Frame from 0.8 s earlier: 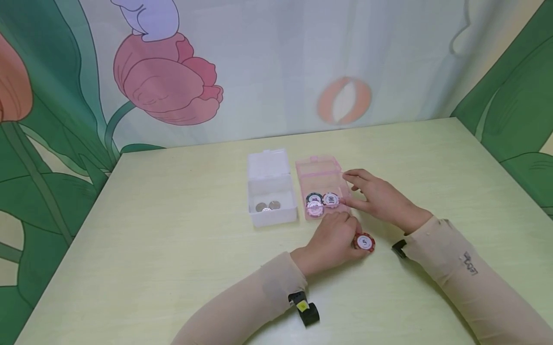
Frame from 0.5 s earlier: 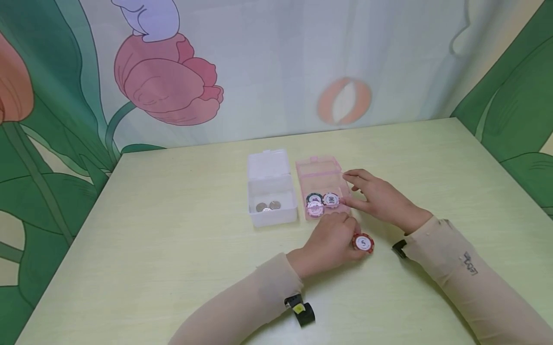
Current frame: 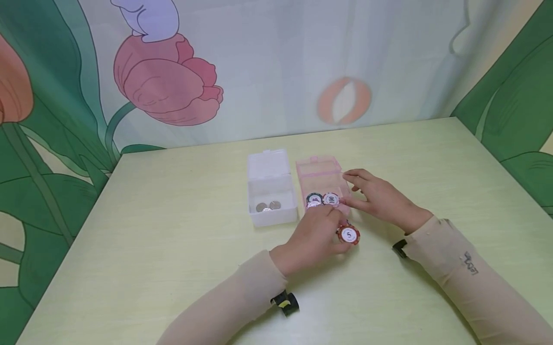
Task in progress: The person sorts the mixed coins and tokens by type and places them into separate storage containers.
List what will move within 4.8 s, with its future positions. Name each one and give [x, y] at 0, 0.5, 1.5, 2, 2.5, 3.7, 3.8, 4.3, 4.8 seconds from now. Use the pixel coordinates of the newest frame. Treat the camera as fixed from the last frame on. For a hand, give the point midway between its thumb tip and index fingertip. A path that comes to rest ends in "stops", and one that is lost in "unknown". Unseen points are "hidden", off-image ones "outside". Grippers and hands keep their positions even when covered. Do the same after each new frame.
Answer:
red poker chip: [348, 235] [332, 219] [320, 193] stops
left hand: [341, 230] [326, 216] [315, 190] [319, 192] [320, 198] [335, 219] stops

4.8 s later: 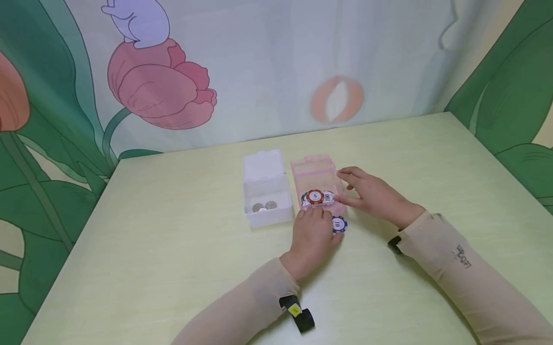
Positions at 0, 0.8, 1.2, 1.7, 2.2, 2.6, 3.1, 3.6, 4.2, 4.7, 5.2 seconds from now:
blue poker chip: [338, 224] [338, 225] [339, 226] [340, 229] [342, 228] [334, 223] [320, 211] [311, 197] [316, 191] [320, 205] [320, 205]
left hand: [329, 221] [330, 221] [330, 222] [332, 225] [335, 225] [326, 220] [313, 208] [305, 197] [312, 191] stops

